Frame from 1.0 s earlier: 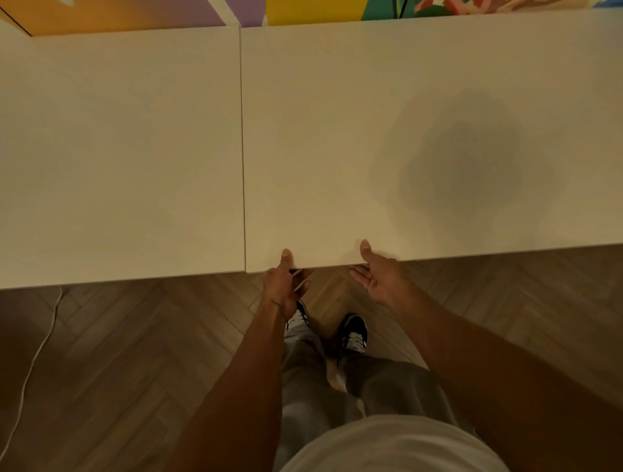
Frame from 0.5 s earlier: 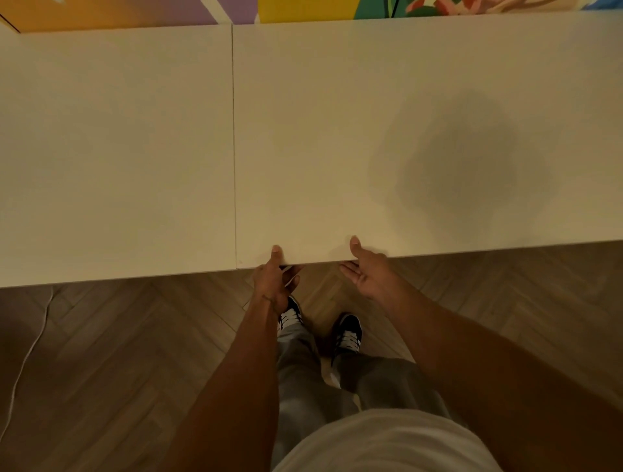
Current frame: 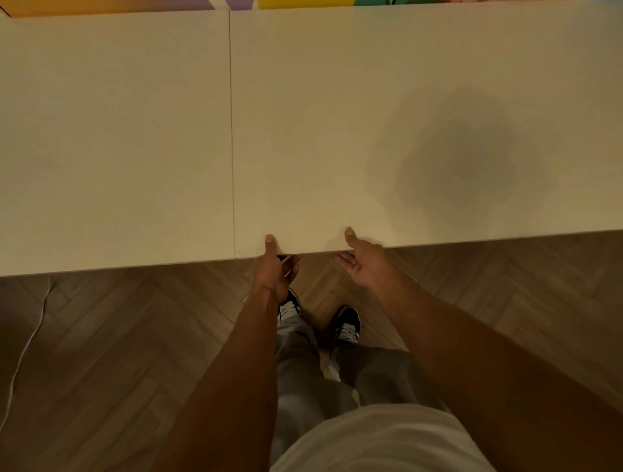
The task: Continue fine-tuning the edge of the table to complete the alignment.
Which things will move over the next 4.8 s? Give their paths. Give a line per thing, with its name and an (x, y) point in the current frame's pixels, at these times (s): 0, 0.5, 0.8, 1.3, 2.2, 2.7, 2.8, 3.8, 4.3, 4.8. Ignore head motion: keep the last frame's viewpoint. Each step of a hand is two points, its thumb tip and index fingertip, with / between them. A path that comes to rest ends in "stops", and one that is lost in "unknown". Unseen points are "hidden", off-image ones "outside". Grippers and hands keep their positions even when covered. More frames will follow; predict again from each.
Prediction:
left hand: (270, 236)/(286, 248) (271, 236)/(286, 247) (272, 235)/(287, 246) (270, 234)/(285, 244) (273, 235)/(284, 247) (289, 236)/(299, 260) (307, 242)/(291, 257) (365, 266)/(339, 234) unknown
right hand: (343, 232)/(342, 242) (342, 231)/(341, 242) (343, 231)/(342, 242) (335, 234)/(334, 244) (348, 231)/(343, 245) (351, 234)/(346, 250) (363, 242)/(361, 256) (406, 268)/(405, 232) unknown

